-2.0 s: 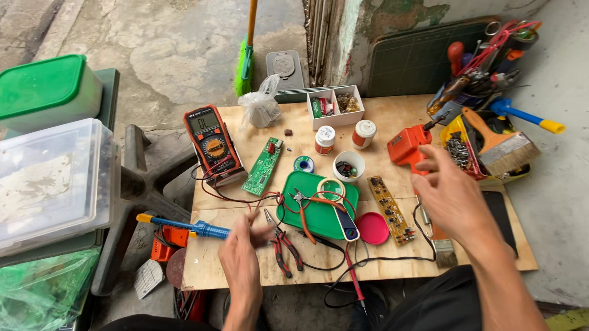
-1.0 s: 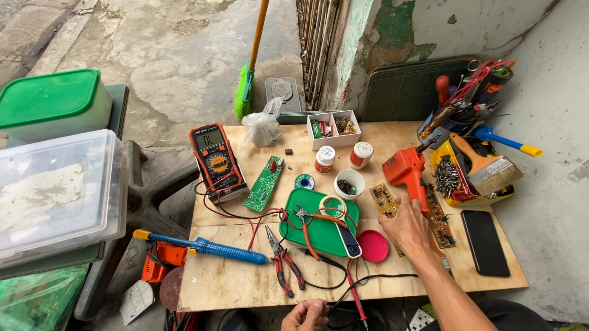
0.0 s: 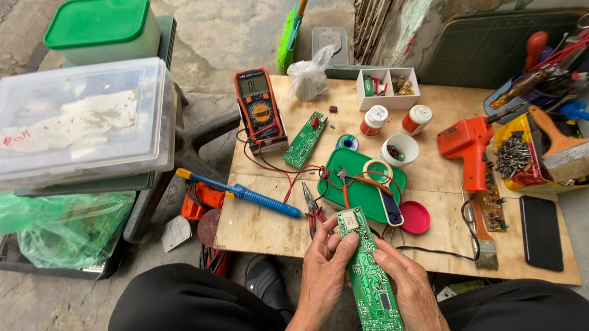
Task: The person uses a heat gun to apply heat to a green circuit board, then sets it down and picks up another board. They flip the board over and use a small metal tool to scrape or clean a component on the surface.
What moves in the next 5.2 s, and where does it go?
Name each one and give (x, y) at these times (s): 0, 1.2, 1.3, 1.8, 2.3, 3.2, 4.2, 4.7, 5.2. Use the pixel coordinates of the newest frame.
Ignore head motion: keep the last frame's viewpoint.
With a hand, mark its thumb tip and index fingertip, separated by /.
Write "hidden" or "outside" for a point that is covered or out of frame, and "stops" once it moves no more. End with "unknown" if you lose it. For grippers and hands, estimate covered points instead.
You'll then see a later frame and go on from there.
long green and tan circuit board: (370, 272) (348, 284) (348, 284) (347, 284) (344, 284) (340, 261) (340, 271) stops
left hand: (353, 234)/(348, 217) (335, 238)/(349, 232) (332, 238)/(349, 234) (329, 239)/(346, 234) (329, 239)/(338, 231) (324, 236)/(337, 229) (319, 236)/(341, 229) (314, 238)/(319, 231) (314, 241)/(317, 231)
right hand: (377, 252)/(369, 238) (351, 261)/(343, 247) (352, 262)/(344, 248) (352, 264)/(348, 251) (349, 265)/(341, 251) (343, 274)/(341, 247) (329, 281)/(339, 249) (335, 284)/(337, 250) (331, 281)/(334, 247)

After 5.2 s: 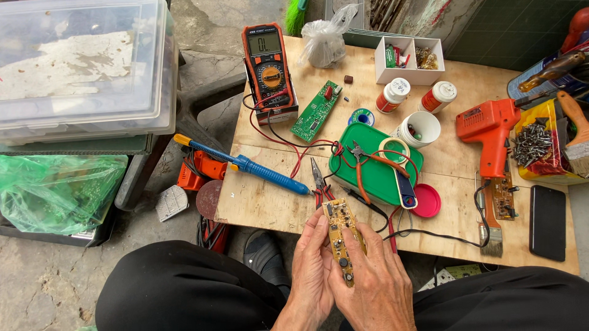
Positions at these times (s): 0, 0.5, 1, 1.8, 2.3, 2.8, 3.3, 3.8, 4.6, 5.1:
long green and tan circuit board: (344, 248) (349, 247) (351, 245) (350, 247) (348, 251) (350, 254) (351, 255) (356, 256) (363, 254) (364, 255)
left hand: (324, 220)/(326, 210) (324, 219)/(328, 210) (329, 220)/(331, 210) (330, 221)/(333, 207) (336, 221)/(341, 206) (346, 227)/(346, 205) (351, 228)/(343, 204) (356, 233)/(342, 205) stops
right hand: (340, 262)/(346, 227) (342, 259)/(345, 230) (345, 256)/(352, 228) (341, 264)/(348, 222) (343, 264)/(348, 223) (350, 260)/(354, 223) (360, 258)/(359, 223) (368, 252)/(359, 219) (381, 247)/(366, 221) (381, 247)/(366, 223)

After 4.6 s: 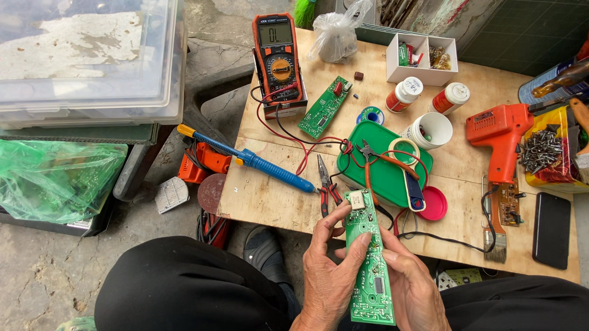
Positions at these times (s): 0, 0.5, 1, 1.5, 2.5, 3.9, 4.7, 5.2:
long green and tan circuit board: (369, 259) (370, 260) (372, 259) (377, 218) (398, 182) (369, 154) (356, 160) (355, 161)
left hand: (365, 238)/(350, 210) (364, 237)/(350, 211) (364, 238)/(352, 210) (387, 201)/(379, 181) (382, 151)/(382, 140) (394, 151)/(371, 124) (376, 155)/(354, 127) (375, 157)/(351, 130)
right hand: (387, 253)/(371, 225) (387, 253)/(371, 226) (391, 253)/(378, 229) (377, 231)/(382, 189) (409, 122)/(386, 118) (410, 132)/(407, 126) (398, 146)/(386, 139) (389, 146)/(382, 140)

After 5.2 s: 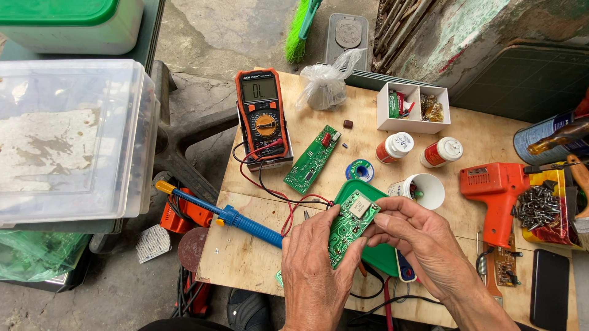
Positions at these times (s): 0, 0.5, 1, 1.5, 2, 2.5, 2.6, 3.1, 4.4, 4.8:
left hand: (362, 240)/(337, 208) (361, 241)/(338, 209) (363, 243)/(340, 210) (360, 241)/(350, 213) (361, 240)/(361, 218) (365, 245)/(338, 210) stops

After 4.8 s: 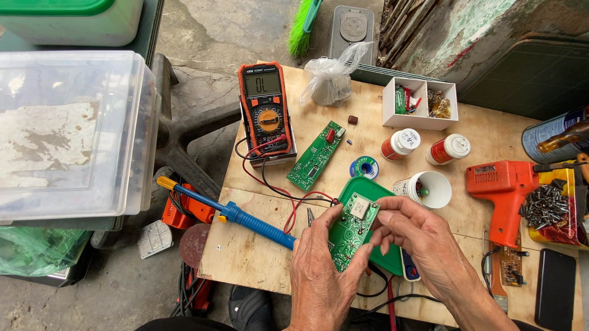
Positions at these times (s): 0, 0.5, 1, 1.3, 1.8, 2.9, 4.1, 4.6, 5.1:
long green and tan circuit board: (345, 241) (344, 241) (344, 241) (345, 241) (347, 244) (361, 264) (344, 243) stops
left hand: (369, 246)/(341, 209) (366, 246)/(340, 207) (364, 246)/(340, 208) (365, 245)/(340, 208) (368, 242)/(349, 210) (358, 237)/(363, 216) (366, 243)/(347, 212) (366, 244)/(343, 211) (367, 245)/(342, 212)

